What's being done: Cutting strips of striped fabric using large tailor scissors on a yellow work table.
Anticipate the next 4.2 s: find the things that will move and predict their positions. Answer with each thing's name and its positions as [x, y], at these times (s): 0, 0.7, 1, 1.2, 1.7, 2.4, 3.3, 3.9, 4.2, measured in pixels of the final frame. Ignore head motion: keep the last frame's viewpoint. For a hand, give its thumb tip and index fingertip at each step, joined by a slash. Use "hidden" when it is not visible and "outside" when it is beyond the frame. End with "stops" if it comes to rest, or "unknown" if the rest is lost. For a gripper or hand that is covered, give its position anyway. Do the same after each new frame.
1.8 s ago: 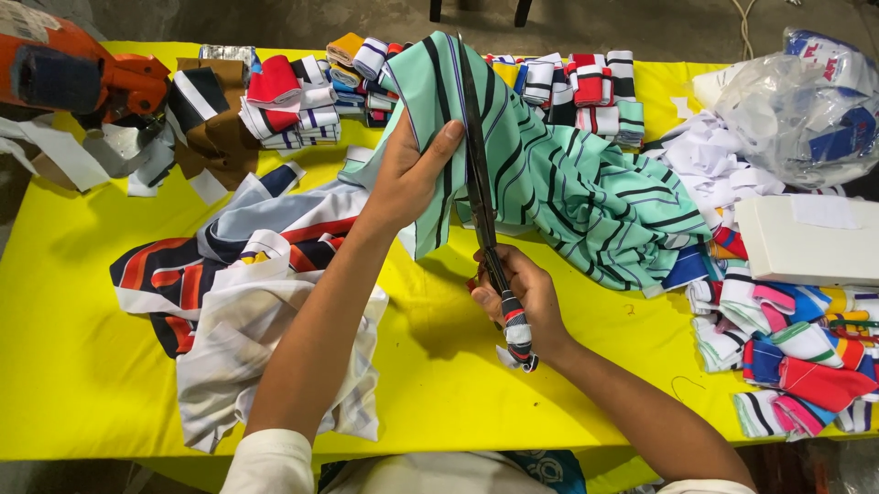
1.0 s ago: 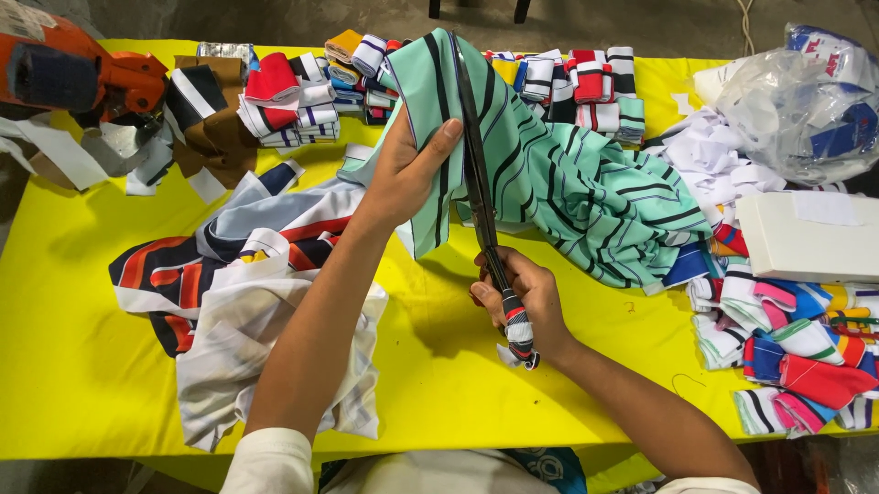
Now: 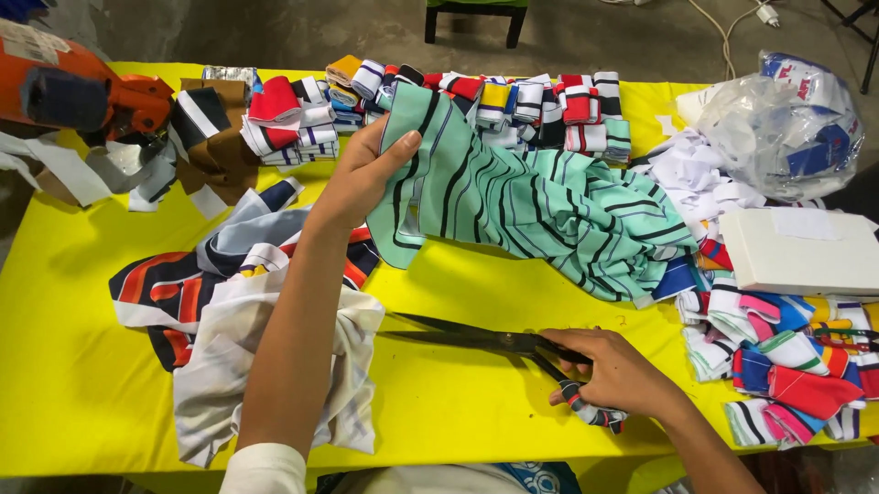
mint green striped fabric: [529, 199] [527, 210] [536, 206] [533, 207] [516, 227] [526, 233] [526, 225] [523, 222] [518, 240]
left hand: [416, 136]/[433, 129] [407, 141]/[409, 166] [366, 143]/[370, 156] [369, 140]/[380, 128] [416, 199]/[415, 200] [405, 195]/[408, 195] [418, 182]/[401, 169] [401, 157]/[413, 154] [427, 192]/[404, 182]
right hand: [550, 403]/[542, 333] [523, 249]/[539, 199] [573, 202]/[560, 195] [613, 197]/[596, 186] [596, 214]/[589, 198] [601, 213]/[590, 214] [626, 173]/[613, 176] [603, 199]/[611, 174] [587, 215]/[608, 189]

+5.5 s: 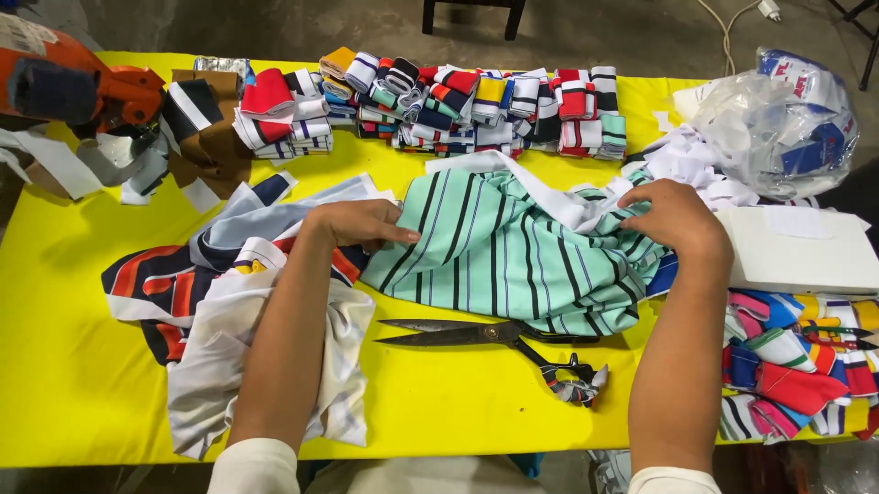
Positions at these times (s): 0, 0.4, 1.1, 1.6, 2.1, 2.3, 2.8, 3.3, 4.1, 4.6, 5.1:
large black tailor scissors: [494, 332] [494, 332] [494, 332] [494, 332] [494, 332] [495, 333] [495, 328] [601, 234] [518, 273] [500, 287] [489, 276]
mint green striped fabric: [515, 250] [515, 255] [509, 231] [519, 234] [524, 229] [525, 233] [525, 227] [514, 210] [530, 196] [520, 195] [516, 191]
left hand: [415, 235]/[403, 245] [400, 192]/[413, 207] [407, 203]/[428, 200] [414, 205]/[430, 189] [416, 220]/[387, 183] [419, 216]/[386, 189] [394, 209]/[398, 196] [419, 196]/[424, 158] [418, 151]/[399, 81] [422, 155]/[404, 82] [424, 159]/[404, 79]
right hand: [631, 221]/[621, 206] [588, 200]/[584, 199] [584, 169]/[597, 137] [611, 224]/[616, 193] [584, 377]/[545, 352] [577, 366]/[545, 330] [576, 353]/[547, 323] [588, 301]/[588, 273] [531, 295]/[517, 323] [526, 378]/[494, 335] [507, 366]/[485, 326]

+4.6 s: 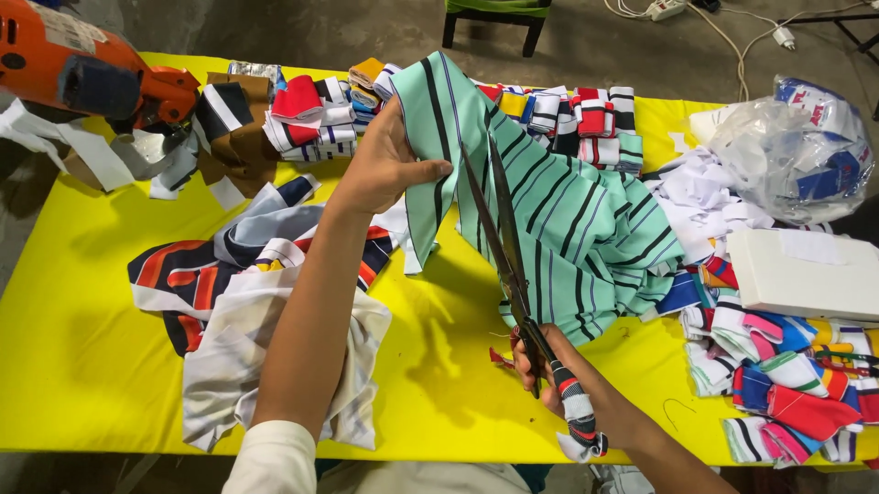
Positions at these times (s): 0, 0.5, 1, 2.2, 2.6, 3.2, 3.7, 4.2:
large black tailor scissors: [518, 295] [508, 283] [494, 249] [484, 229] stops
left hand: [450, 163]/[436, 92] [452, 167]/[437, 90] [464, 193]/[452, 93] [448, 180]/[435, 87] [444, 184]/[434, 90] [443, 188]/[437, 88] [444, 191]/[437, 91] [448, 203]/[439, 89]
right hand: [543, 384]/[510, 342] [525, 372]/[502, 332] [499, 321]/[489, 286] [493, 295]/[482, 276] [492, 296]/[482, 279] [491, 297]/[488, 289] [494, 297]/[494, 295] [486, 298]/[490, 300]

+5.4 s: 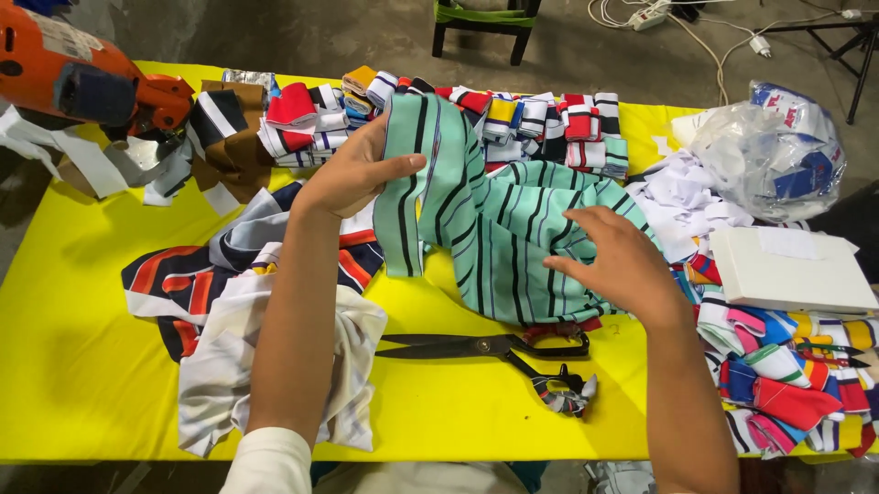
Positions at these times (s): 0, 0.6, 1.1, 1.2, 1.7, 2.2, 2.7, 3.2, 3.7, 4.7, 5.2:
left hand: [425, 167]/[428, 115] [392, 158]/[395, 155] [419, 233]/[424, 226] [416, 221]/[421, 221] [417, 208]/[427, 211] [409, 210]/[417, 196] [403, 229]/[409, 218] [420, 210]/[432, 212] [423, 207]/[431, 205] [419, 204]/[426, 213] [421, 194]/[421, 189]
right hand: [552, 263]/[566, 217] [603, 196]/[611, 175] [609, 176]/[598, 180] [567, 207]/[579, 199] [564, 218]/[558, 214] [588, 194]/[576, 180] [586, 204]/[576, 194] [588, 204]/[566, 208] [561, 213]/[549, 202] [556, 216]/[549, 203] [556, 207]/[551, 199]

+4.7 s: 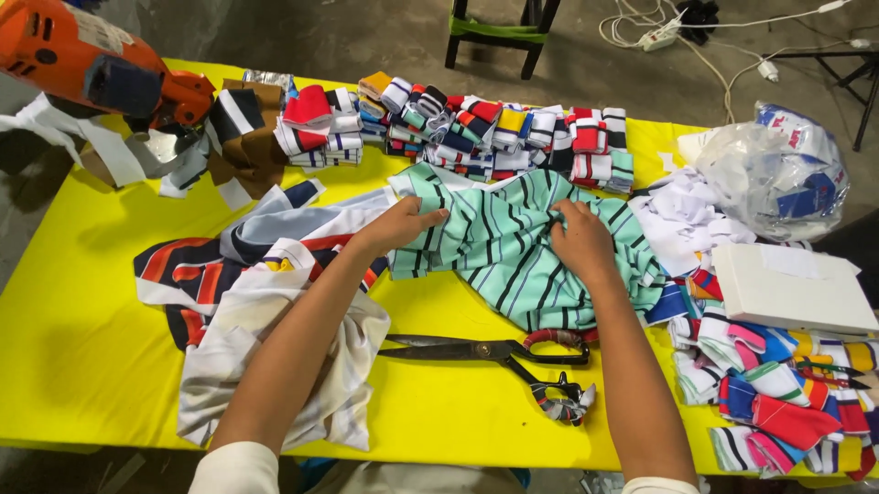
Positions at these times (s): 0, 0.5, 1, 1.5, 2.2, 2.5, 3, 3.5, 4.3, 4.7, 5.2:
large black tailor scissors: [488, 350] [488, 350] [488, 350] [489, 351] [499, 332] [513, 358] [519, 335] [479, 314] [474, 256] [462, 248] [447, 256]
mint green striped fabric: [522, 247] [521, 243] [516, 243] [526, 247] [526, 237] [526, 244] [531, 239] [528, 231] [533, 227] [536, 234] [525, 230]
left hand: [426, 207]/[432, 216] [428, 197]/[428, 193] [415, 178]/[409, 202] [445, 193]/[417, 165] [443, 185]/[443, 169] [434, 168]/[417, 146] [450, 150]/[425, 122] [419, 128]/[397, 101] [435, 144]/[407, 110] [411, 111]/[421, 164] [399, 120]/[417, 158]
right hand: [559, 225]/[553, 212] [560, 216]/[555, 208] [538, 258]/[544, 231] [559, 396]/[516, 342] [565, 351]/[524, 336] [572, 417]/[534, 352] [538, 373]/[504, 359] [496, 390]/[465, 335] [451, 310]/[460, 293] [448, 309]/[456, 286] [441, 318]/[445, 279]

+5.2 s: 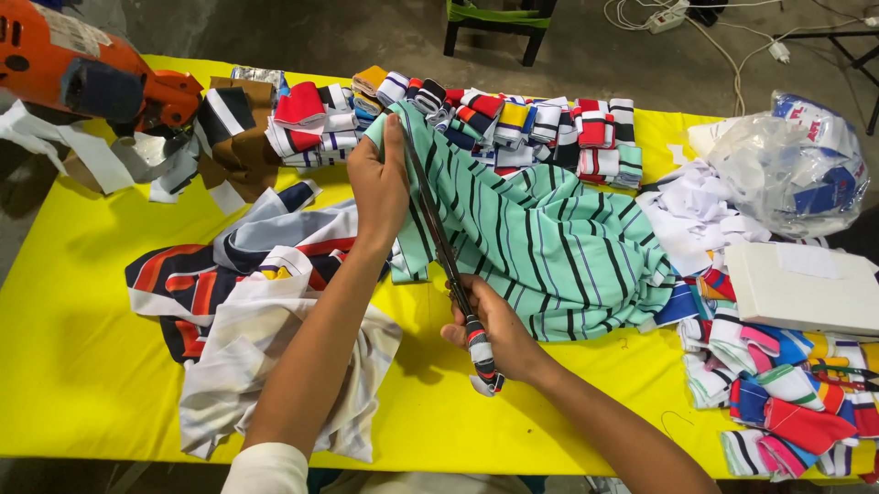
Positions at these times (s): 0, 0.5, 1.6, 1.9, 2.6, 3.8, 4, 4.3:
large black tailor scissors: [448, 261] [460, 263] [463, 257] [463, 257] [462, 254] [484, 357] stops
left hand: [392, 124]/[412, 162] [416, 128]/[428, 130] [413, 143]/[435, 129] [413, 140]/[433, 122] [411, 137]/[430, 116] [404, 129]/[410, 120] [408, 152]/[405, 169] [383, 154]/[379, 176]
right hand: [442, 328]/[446, 285] [448, 327]/[448, 294] [456, 315]/[457, 287] [456, 315]/[459, 287] [455, 311]/[459, 288] [539, 407]/[516, 344] [532, 298]/[534, 252] [553, 235]/[550, 232]

